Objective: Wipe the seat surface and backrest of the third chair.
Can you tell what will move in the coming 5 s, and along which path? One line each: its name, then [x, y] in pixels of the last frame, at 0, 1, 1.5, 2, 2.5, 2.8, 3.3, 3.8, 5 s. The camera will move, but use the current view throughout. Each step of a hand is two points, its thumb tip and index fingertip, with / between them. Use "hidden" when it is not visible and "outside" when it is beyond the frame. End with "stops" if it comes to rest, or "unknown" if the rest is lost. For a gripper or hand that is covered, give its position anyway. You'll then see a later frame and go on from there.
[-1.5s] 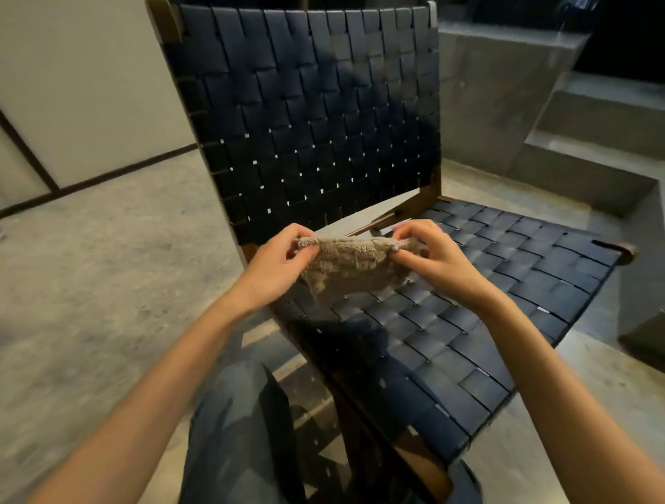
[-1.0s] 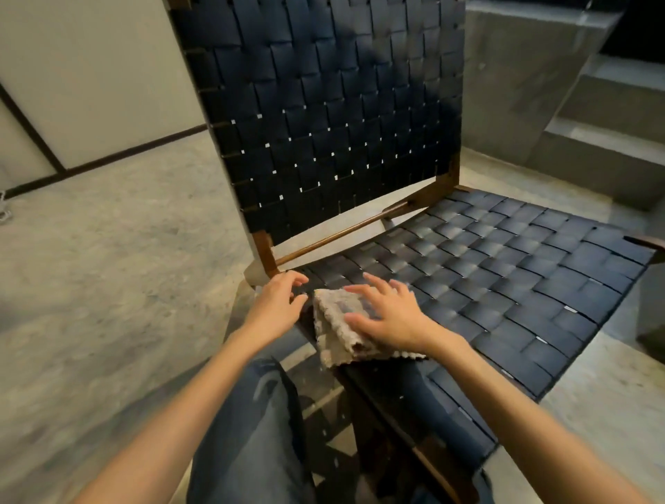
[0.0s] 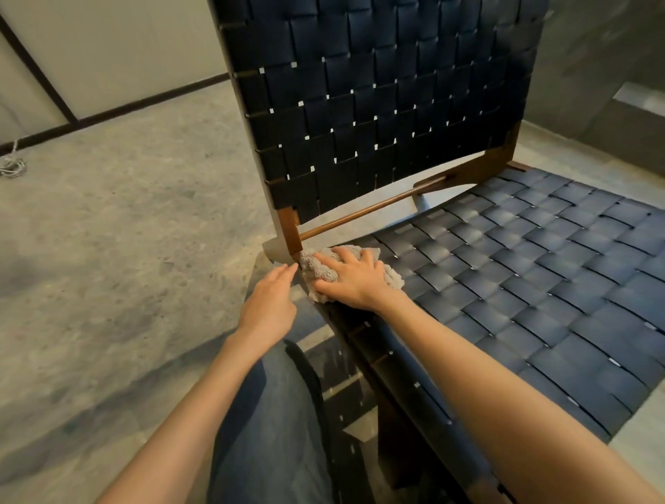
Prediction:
fluffy grey-beige cleaning cloth: [347, 273] [482, 377] [379, 260] [389, 255] [521, 377] [571, 413] [492, 306] [414, 236] [618, 344]
left hand: [281, 293]/[290, 250] [355, 291]/[349, 272] [341, 285]/[335, 259] [347, 286]/[344, 260] [409, 297]/[398, 273] [444, 313]/[436, 285] [403, 282]/[393, 258] [393, 267]/[383, 247] [448, 290]/[441, 266]
right hand: [316, 280]/[315, 249] [430, 383]/[420, 330] [343, 262]/[340, 241] [359, 259]/[355, 240] [475, 381]/[456, 335] [521, 421]/[507, 357] [449, 304]/[446, 275] [384, 236]/[384, 219] [560, 321]/[582, 294]

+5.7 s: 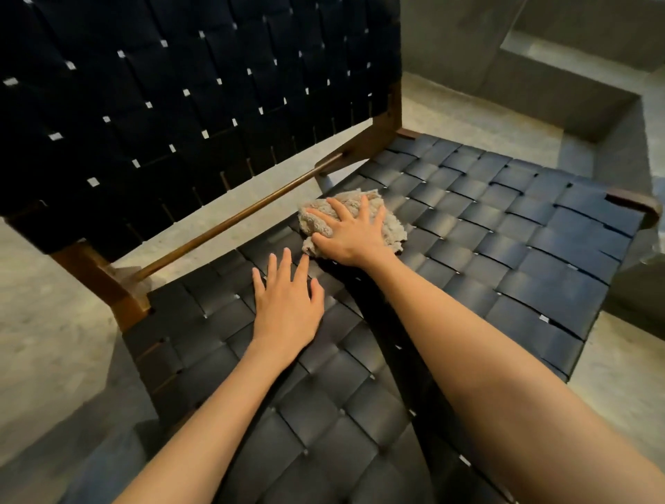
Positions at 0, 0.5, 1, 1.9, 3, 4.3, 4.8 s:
fluffy grey-beige cleaning cloth: [351, 221] [362, 209] [514, 295] [418, 200] [546, 222] [415, 147] [406, 171]
left hand: [314, 276]/[302, 246] [312, 277]/[302, 246] [333, 288]/[320, 257] [373, 239]/[349, 213] [426, 228]/[405, 205] [406, 206]/[391, 182] [374, 214]/[347, 190]
right hand: [313, 230]/[312, 204] [325, 216]/[327, 192] [458, 291]/[467, 258] [383, 209]/[378, 184] [499, 222]/[495, 195] [386, 151]/[385, 135] [379, 180]/[365, 163]

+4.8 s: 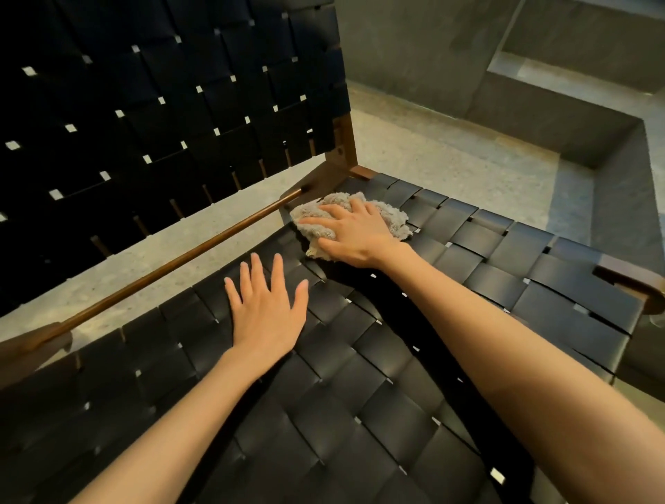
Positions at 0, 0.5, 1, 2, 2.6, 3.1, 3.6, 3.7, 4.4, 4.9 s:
fluffy grey-beige cleaning cloth: [349, 222] [361, 243] [419, 248] [493, 309] [506, 361] [585, 286] outside outside outside [274, 494]
left hand: [302, 281]/[272, 248] [303, 298]/[286, 262] [314, 314]/[296, 274] [361, 357]/[342, 309] [383, 357]/[361, 309] [382, 372]/[366, 320] [290, 452]/[295, 390] [271, 472]/[276, 404] [164, 483]/[175, 412] [159, 433]/[161, 374]
right hand: [315, 235]/[301, 213] [325, 257]/[311, 233] [381, 257]/[366, 232] [443, 320]/[434, 276] [454, 380]/[429, 326] [526, 289]/[522, 251] outside/[352, 495] outside outside/[291, 442] outside/[210, 440]

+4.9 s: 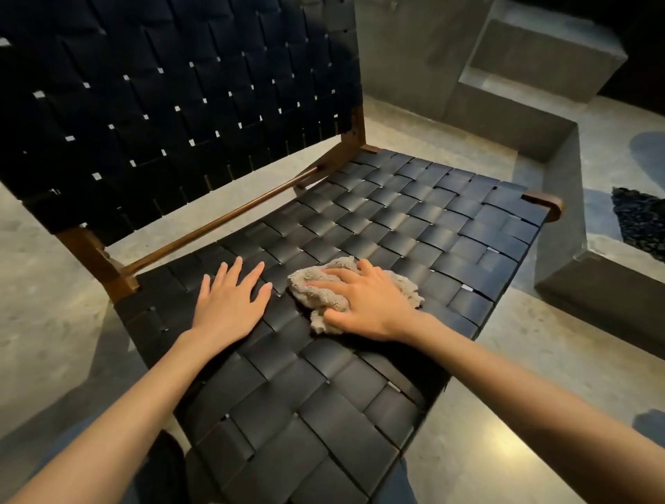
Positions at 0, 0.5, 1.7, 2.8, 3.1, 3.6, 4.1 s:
fluffy grey-beige cleaning cloth: [348, 293] [333, 266] [315, 212] [239, 269] [241, 285] [288, 292] [333, 291]
left hand: [268, 282]/[259, 257] [250, 267]/[248, 246] [237, 254]/[231, 235] [149, 312]/[126, 277] [148, 315]/[142, 284] [182, 330]/[177, 290] [197, 341]/[199, 302]
right hand: [326, 312]/[304, 279] [304, 281]/[293, 250] [284, 216]/[287, 198] [204, 279]/[208, 253] [205, 297]/[211, 268] [247, 304]/[259, 274] [294, 305]/[308, 273]

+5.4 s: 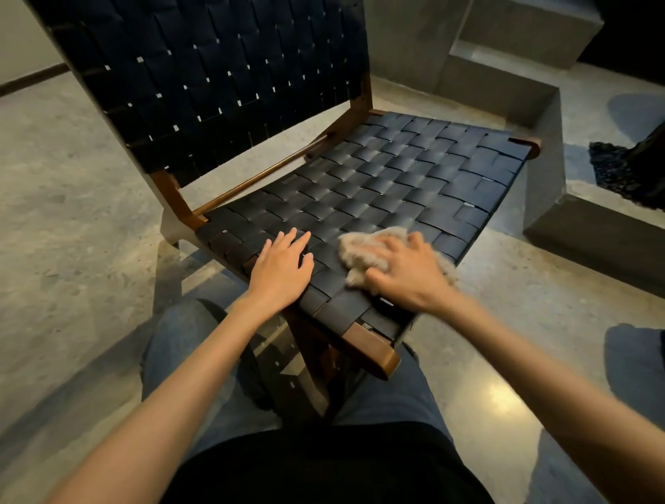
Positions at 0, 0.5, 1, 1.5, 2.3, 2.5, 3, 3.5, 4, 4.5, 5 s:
fluffy grey-beige cleaning cloth: [393, 259] [439, 239] [391, 293] [392, 350] [384, 343] [392, 335] [447, 258] [450, 252] [460, 244] [479, 209] [518, 154]
left hand: [309, 249]/[306, 225] [305, 248]/[305, 233] [304, 247]/[306, 236] [298, 249]/[299, 239] [298, 250]/[300, 240] [297, 255]/[300, 243] [363, 254]/[355, 230] [391, 252]/[381, 233] [394, 248]/[387, 231] [430, 235]/[425, 216] [461, 200]/[461, 182]
right hand: [367, 267]/[357, 239] [417, 242]/[417, 225] [383, 314]/[357, 284] [364, 404]/[348, 358] [369, 350]/[359, 357] [379, 379]/[357, 322] [434, 263]/[424, 245] [439, 257]/[430, 240] [450, 247]/[446, 225] [476, 203]/[501, 186] [512, 153]/[535, 138]

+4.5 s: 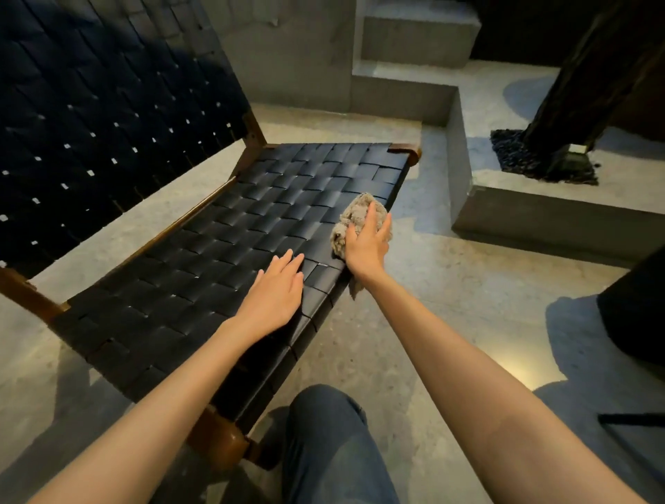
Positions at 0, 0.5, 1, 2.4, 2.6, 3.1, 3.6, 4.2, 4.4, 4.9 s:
fluffy grey-beige cleaning cloth: [359, 229] [397, 164] [405, 149] [198, 322] [170, 332] [156, 312] [44, 353] outside outside outside
left hand: [302, 270]/[301, 249] [340, 223]/[340, 204] [348, 212]/[352, 195] [127, 349]/[131, 324] [129, 345]/[122, 317] [106, 313]/[103, 302] outside outside outside outside
right hand: [352, 224]/[374, 202] [389, 164]/[408, 145] [406, 135]/[412, 134] [153, 319]/[172, 317] [133, 338]/[141, 304] [152, 312]/[147, 300] [52, 317]/[39, 311] [18, 252]/[22, 246] outside outside

